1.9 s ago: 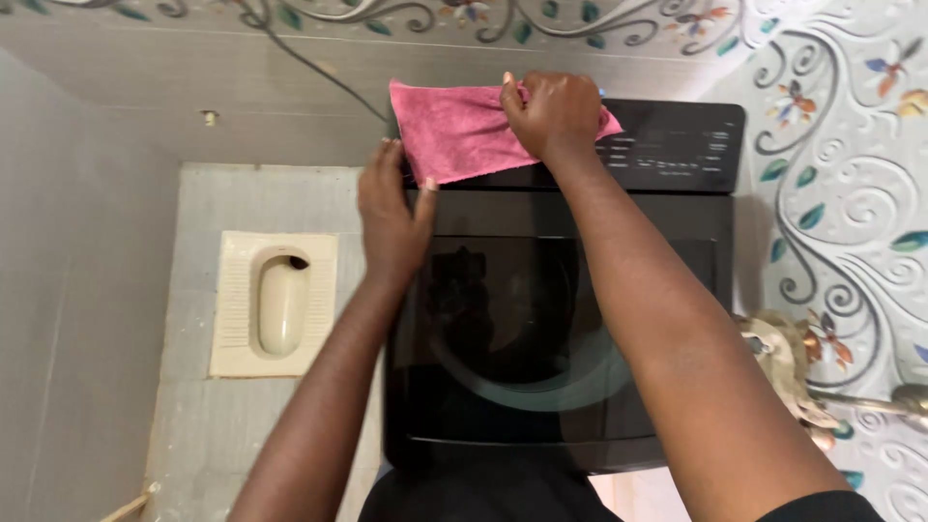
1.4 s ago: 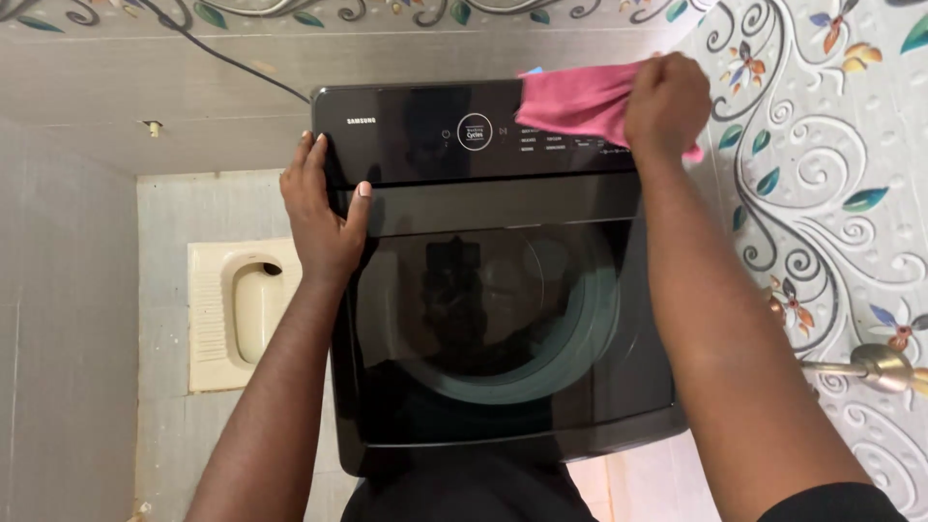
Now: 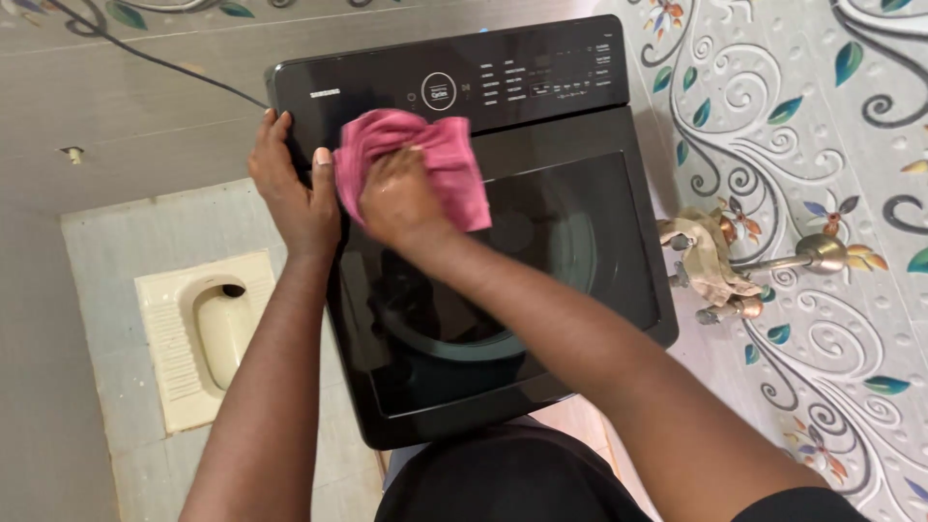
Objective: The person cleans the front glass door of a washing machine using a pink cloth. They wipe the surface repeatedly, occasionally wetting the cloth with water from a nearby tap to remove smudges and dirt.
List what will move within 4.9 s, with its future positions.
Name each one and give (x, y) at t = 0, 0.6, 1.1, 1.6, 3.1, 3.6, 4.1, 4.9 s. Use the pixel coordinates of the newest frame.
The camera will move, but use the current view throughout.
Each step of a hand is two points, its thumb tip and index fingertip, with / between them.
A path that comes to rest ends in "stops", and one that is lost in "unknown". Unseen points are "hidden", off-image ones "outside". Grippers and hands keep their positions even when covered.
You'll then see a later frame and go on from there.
pink cleaning cloth: (418, 157) (340, 219) (409, 358) (594, 346) (421, 175) (374, 291) (444, 369) (612, 178)
left hand: (325, 151)/(283, 116) (272, 165)/(261, 125) (312, 262)/(299, 236) (334, 262)/(306, 250) (315, 285)/(295, 262) (286, 305)/(292, 288) (323, 295)/(316, 282) (355, 277)/(307, 258)
right hand: (374, 192)/(387, 160) (340, 281)/(330, 268) (418, 428)/(380, 403) (615, 367)/(608, 323) (347, 171)/(395, 126) (338, 348)/(333, 318) (429, 421)/(416, 368) (629, 151)/(648, 159)

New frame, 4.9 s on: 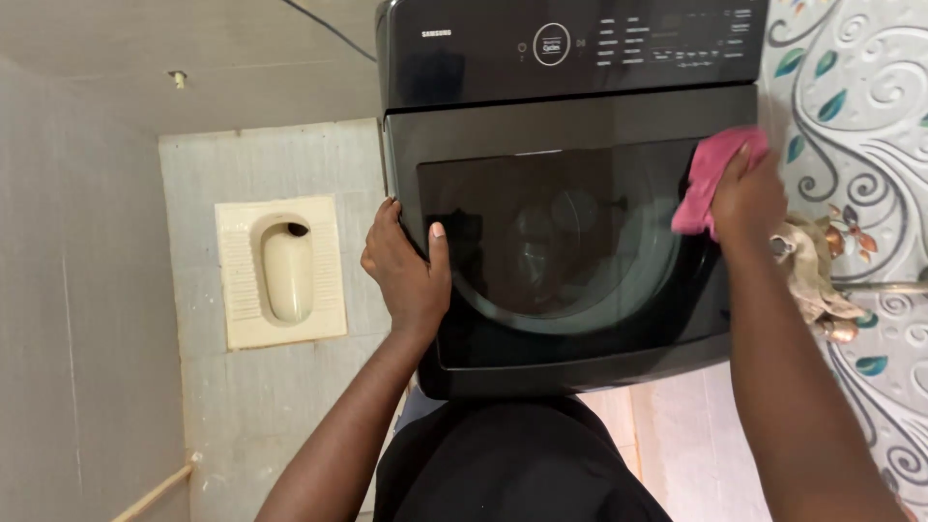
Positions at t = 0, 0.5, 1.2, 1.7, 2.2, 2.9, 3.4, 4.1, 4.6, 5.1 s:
pink cleaning cloth: (713, 174) (715, 45) (499, 49) (440, 128) (442, 281) (477, 355) (505, 331) (466, 213) (561, 206) (691, 186)
left hand: (438, 230)/(394, 202) (451, 231)/(399, 199) (451, 228)/(404, 199) (420, 258)/(364, 218) (321, 297)/(331, 277) (368, 286)/(367, 261) (386, 284)/(390, 263) (414, 285)/(398, 259) (427, 293)/(394, 264) (434, 296)/(401, 266)
right hand: (743, 148)/(760, 160) outside/(794, 7) (402, 25)/outside (379, 194)/(390, 175) (393, 371)/(406, 333) (460, 416)/(463, 355) (457, 352)/(459, 290) (430, 218)/(428, 167) (568, 191)/(609, 155) (710, 181)/(742, 155)

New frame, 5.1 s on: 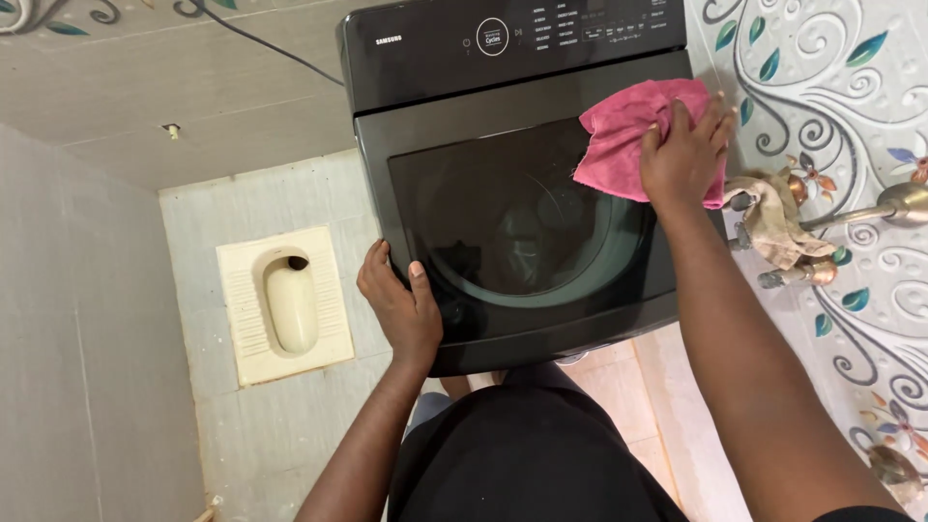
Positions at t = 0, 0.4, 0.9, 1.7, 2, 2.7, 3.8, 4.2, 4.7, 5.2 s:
pink cleaning cloth: (638, 139) (646, 164) (668, 232) (479, 299) (464, 310) (609, 310) (649, 252) (646, 177) (559, 173) (455, 247)
left hand: (417, 263)/(384, 244) (411, 265)/(382, 246) (411, 266)/(385, 244) (407, 270)/(384, 245) (399, 271)/(384, 247) (404, 269)/(381, 246) (403, 263)/(379, 241) (404, 264)/(380, 242) (395, 267)/(379, 242) (378, 281)/(371, 243)
right hand: (653, 130)/(676, 103) (668, 186)/(688, 177) (683, 268)/(705, 272) (438, 359)/(448, 342) (447, 380)/(448, 352) (676, 298)/(680, 288) (617, 221)/(672, 189) (593, 152)/(646, 109) (493, 170)/(535, 116) (409, 308)/(385, 259)

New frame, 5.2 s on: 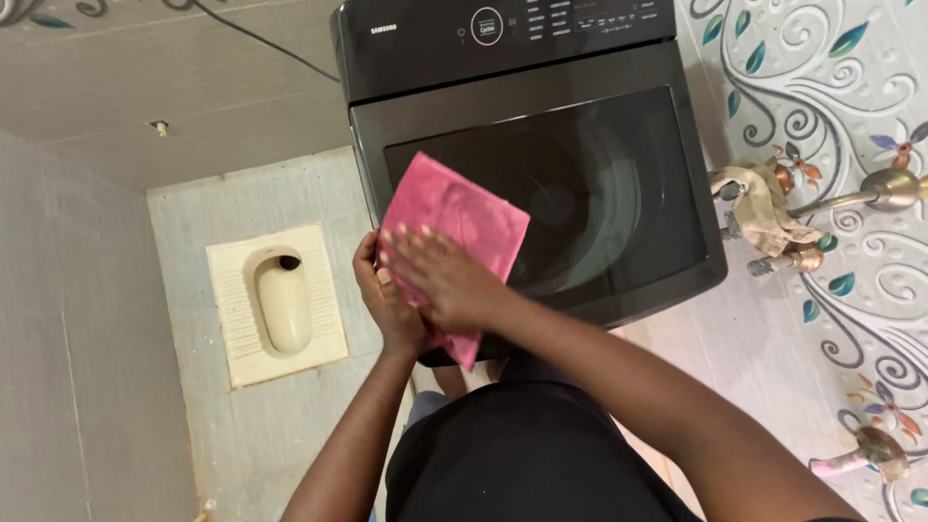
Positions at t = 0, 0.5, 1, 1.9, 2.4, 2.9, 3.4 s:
pink cleaning cloth: (457, 239) (528, 290) (678, 242) (652, 108) (559, 95) (435, 108) (404, 116)
left hand: (381, 272)/(373, 236) (390, 260)/(377, 232) (395, 254)/(380, 228) (408, 250)/(389, 227) (406, 251)/(386, 229) (398, 254)/(379, 232) (383, 264)/(353, 244)
right hand: (411, 300)/(387, 252) (497, 341)/(480, 305) (639, 246)/(662, 196) (614, 68)/(667, 35) (481, 89)/(528, 39) (348, 148)/(367, 74) (321, 198)/(319, 139)

